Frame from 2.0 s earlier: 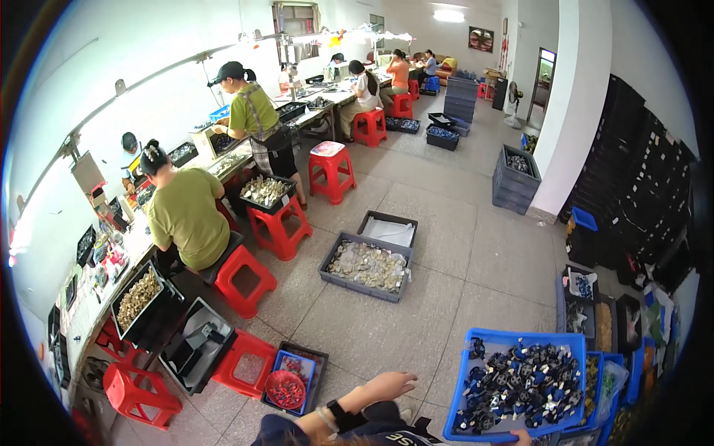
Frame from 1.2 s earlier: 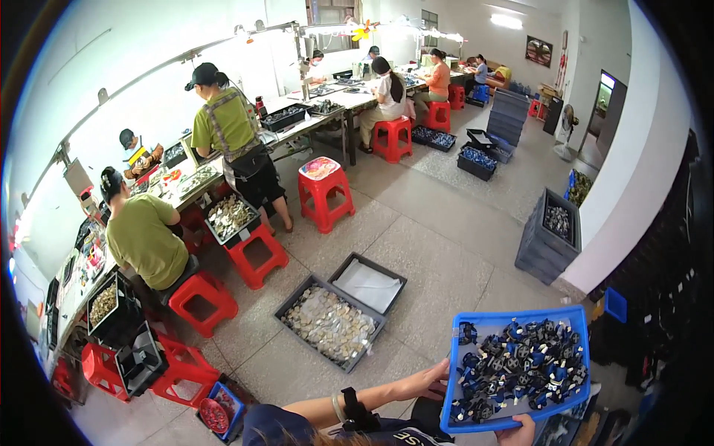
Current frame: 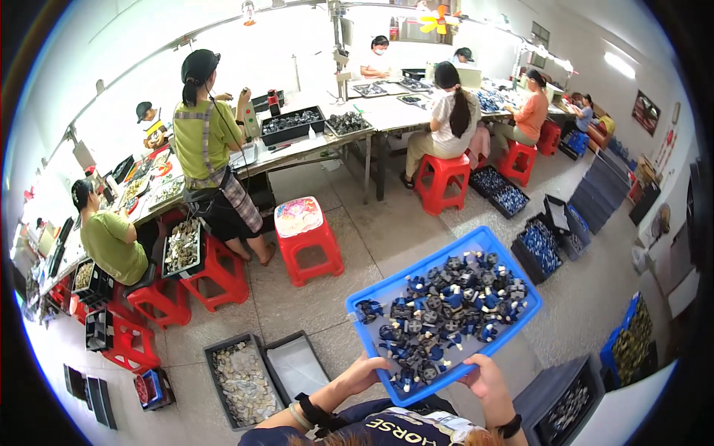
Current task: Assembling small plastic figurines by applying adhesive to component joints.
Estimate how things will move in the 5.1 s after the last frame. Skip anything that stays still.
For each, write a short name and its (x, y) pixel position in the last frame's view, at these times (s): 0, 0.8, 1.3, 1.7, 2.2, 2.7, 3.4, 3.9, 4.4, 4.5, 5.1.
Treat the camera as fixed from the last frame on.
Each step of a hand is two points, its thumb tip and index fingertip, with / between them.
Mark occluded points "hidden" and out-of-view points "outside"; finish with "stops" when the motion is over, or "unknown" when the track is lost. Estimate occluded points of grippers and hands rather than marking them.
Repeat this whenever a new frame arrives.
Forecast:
blue plastic tray of black and blue parts: (444, 312) (385, 60) (357, 88) (343, 95) (343, 91) (340, 99) (362, 41) (358, 53) (379, 51) stops
green tray of black and metal parts: (348, 124) (348, 124) (348, 124) (348, 124) (352, 126) (359, 133) (395, 102) (392, 97) (379, 94) (377, 95) (398, 85)
left hand: (387, 364)/(396, 348) (361, 193)/(358, 193) (360, 162)/(353, 168) (364, 139)/(353, 148) (365, 132)/(355, 140) (361, 128)/(352, 137) (359, 129)/(356, 132) (361, 141)/(358, 142) (364, 158)/(363, 162) (367, 180)/(365, 185) (542, 228)/(541, 232)
right hand: (467, 361)/(463, 355) (419, 159)/(412, 167) (386, 137)/(386, 138) (375, 143)/(374, 144) (374, 147)/(375, 146) (389, 153)/(389, 153) (431, 129)/(427, 129) (431, 124)/(426, 124) (417, 115)/(412, 115) (415, 115)/(409, 115) (420, 92)/(412, 101)

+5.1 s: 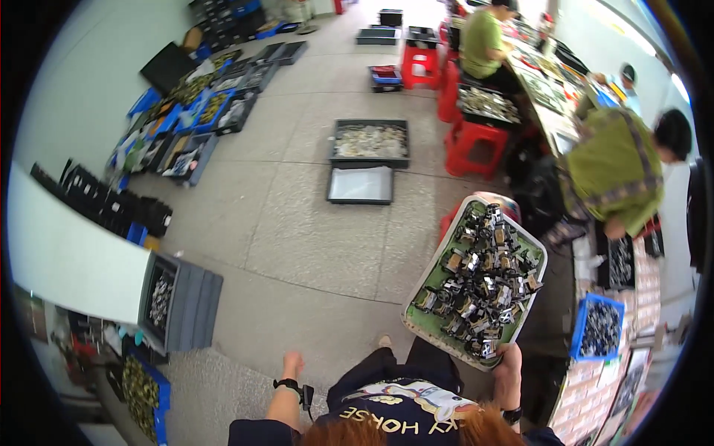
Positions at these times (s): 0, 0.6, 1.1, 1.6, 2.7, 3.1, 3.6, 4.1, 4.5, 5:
green tray of black and metal parts: (476, 281) (351, 152) (309, 79) (321, 32) outside outside outside outside outside (509, 1)
left hand: (299, 355)/(300, 353) (241, 299)/(242, 299) (241, 274)/(236, 273) (276, 117)/(275, 117) (355, 10)/(357, 11) (376, 10)/(377, 12) outside outside (483, 5)/(484, 7) (505, 15)/(506, 17)
right hand: (498, 351)/(496, 333) (407, 208)/(400, 201) (338, 116)/(339, 114) (333, 61)/(336, 59) (390, 7)/(393, 8) (417, 4)/(420, 5) (449, 1)/(453, 4) (478, 4)/(482, 6) (483, 5)/(485, 7) (493, 5)/(496, 8)

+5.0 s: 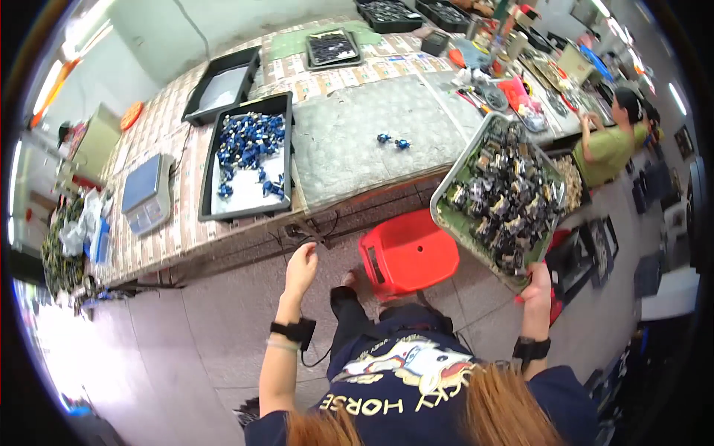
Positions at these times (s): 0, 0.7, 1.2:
green tray of black and metal parts: (500, 201) (486, 161) (454, 109)
left hand: (313, 257)/(313, 248) (333, 217)/(333, 197) (342, 224)/(336, 201)
right hand: (524, 271)/(522, 256) (502, 234)/(501, 222) (482, 165)/(469, 160)

